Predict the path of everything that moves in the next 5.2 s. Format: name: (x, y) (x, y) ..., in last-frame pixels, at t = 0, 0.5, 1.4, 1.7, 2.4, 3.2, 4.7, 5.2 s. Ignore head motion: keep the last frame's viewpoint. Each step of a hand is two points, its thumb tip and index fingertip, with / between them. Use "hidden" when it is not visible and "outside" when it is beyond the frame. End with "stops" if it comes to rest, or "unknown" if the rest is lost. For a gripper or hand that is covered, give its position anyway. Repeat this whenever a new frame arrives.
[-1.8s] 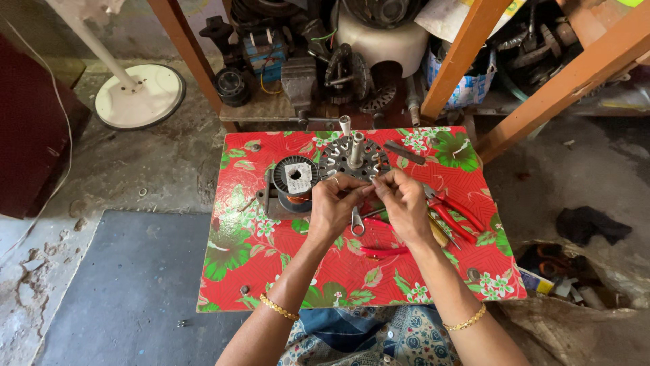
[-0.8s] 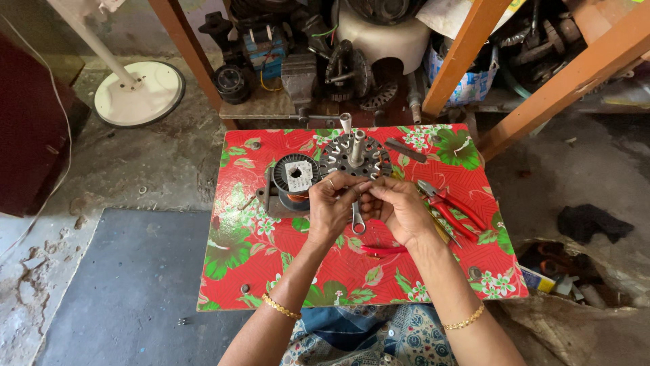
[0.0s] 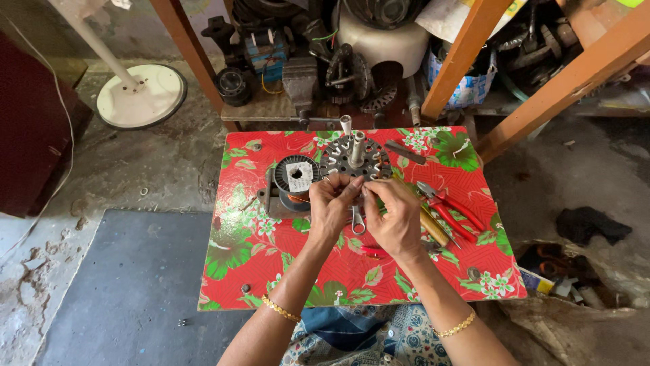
thin copper wire strand: (363, 183) (366, 183) (366, 181) (362, 181) (365, 181) (365, 182) (368, 180) (375, 176)
right hand: (366, 190)/(368, 184) (367, 189)/(370, 189) (368, 185)/(371, 189) (367, 186)/(370, 185) (366, 185)/(372, 186) (366, 184)/(372, 186) (370, 186)/(369, 187) (381, 164)/(381, 166)

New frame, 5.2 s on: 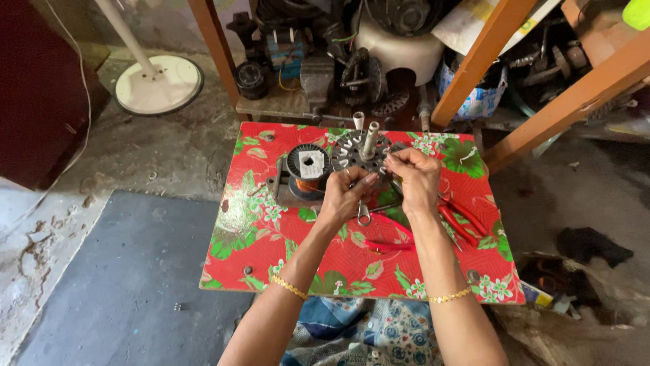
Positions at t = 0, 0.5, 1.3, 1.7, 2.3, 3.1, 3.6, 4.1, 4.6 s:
black spool of copper wire: (308, 170) (308, 170) (308, 170) (309, 165) (307, 169) (294, 168) (280, 165) stops
thin copper wire strand: (382, 168) (373, 173) hidden hidden hidden (397, 187) (399, 177) (395, 178) (398, 174)
left hand: (373, 176)/(372, 185) (372, 175)/(376, 181) (372, 212)/(378, 202) (324, 171)/(311, 127) (323, 191)/(311, 143) (305, 188)/(296, 145) (366, 165)/(331, 124) (377, 160)/(364, 143) (373, 163)/(352, 126)
right hand: (389, 156)/(389, 158) (378, 173)/(378, 170) (409, 153)/(362, 174) (315, 219)/(326, 191) (305, 230)/(322, 185) (396, 188)/(404, 184) (400, 181)/(409, 175) (396, 181)/(396, 190) (407, 179)/(405, 177)

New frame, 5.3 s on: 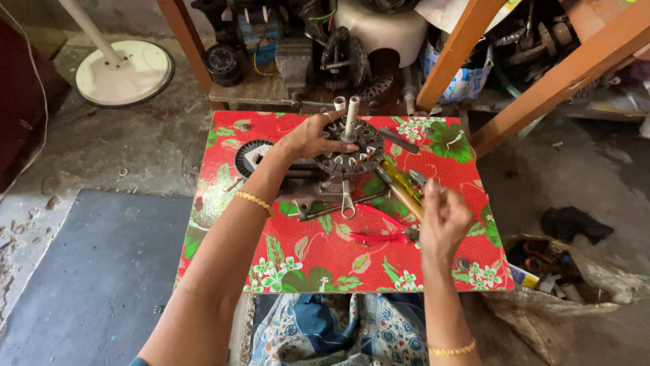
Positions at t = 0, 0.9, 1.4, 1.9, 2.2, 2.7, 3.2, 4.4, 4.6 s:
thin copper wire strand: (429, 181) (398, 186) (354, 186) (382, 172) (411, 197) (376, 181) (423, 176) (365, 203) (386, 181)
left hand: (351, 152)/(348, 112) (341, 157)/(347, 121) stops
right hand: (431, 186)/(427, 193) (400, 190)/(402, 195) (358, 189)/(367, 185) (382, 174)/(384, 182) (409, 198)/(414, 197) (375, 183)/(378, 192) (418, 177)/(417, 180) (364, 200)/(368, 208) (389, 182)/(390, 193)

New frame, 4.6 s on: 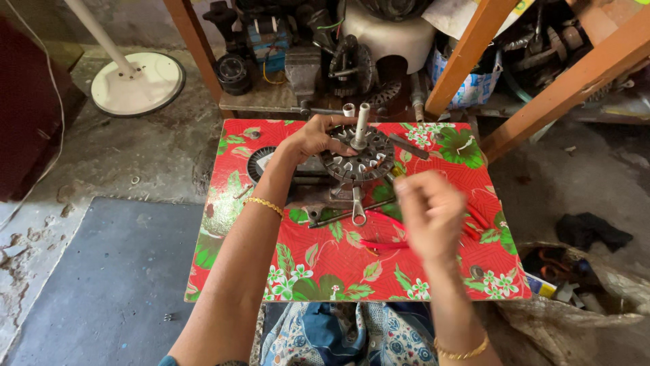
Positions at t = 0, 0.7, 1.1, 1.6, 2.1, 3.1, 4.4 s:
thin copper wire strand: (398, 183) (387, 184) (393, 177) (386, 175) (360, 206) (379, 198) (387, 184)
right hand: (401, 184)/(402, 195) (387, 186)/(392, 194) (398, 180)/(398, 187) (387, 175)/(398, 172) (363, 209)/(366, 215) (384, 193)/(384, 200) (385, 185)/(388, 192)

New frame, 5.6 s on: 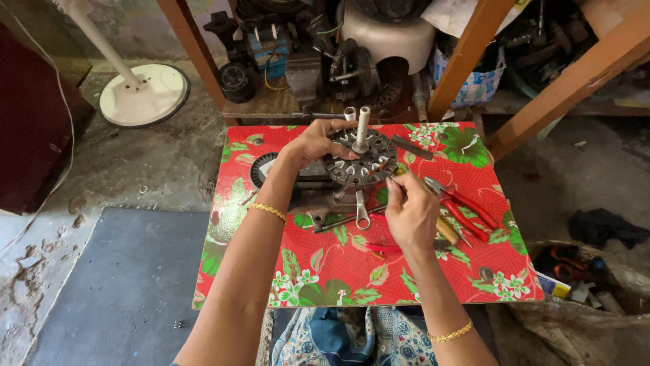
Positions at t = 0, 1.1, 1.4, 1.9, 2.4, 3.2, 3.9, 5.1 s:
thin copper wire strand: (390, 178) (389, 179) (364, 208) (422, 186) (377, 206) (389, 177) (392, 193) (435, 171)
right hand: (393, 180)/(396, 185) (390, 181)/(397, 189) (364, 209)/(369, 218) (424, 183)/(431, 184) (378, 209)/(376, 211) (394, 177)/(401, 173) (397, 196)/(394, 198) (431, 171)/(435, 177)

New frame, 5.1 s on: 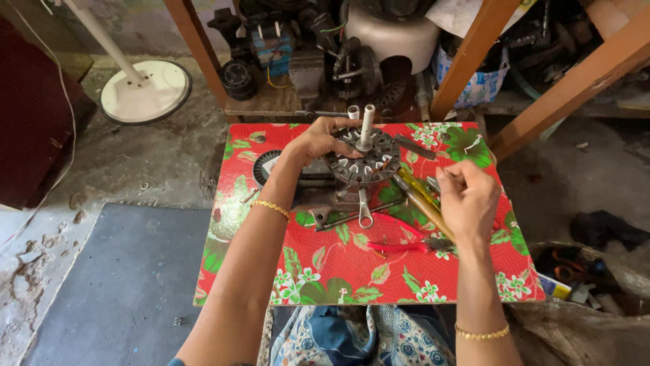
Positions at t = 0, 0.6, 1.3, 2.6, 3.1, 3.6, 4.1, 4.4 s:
thin copper wire strand: (440, 171) (388, 202) (425, 171) (418, 174) (394, 175) (374, 208) (438, 171) (390, 181)
right hand: (436, 171)/(440, 177) (388, 202)/(388, 206) (425, 171)/(424, 170) (419, 171)/(418, 178) (396, 177)/(402, 178) (377, 209)/(379, 214) (439, 173)/(452, 170) (393, 180)/(397, 182)

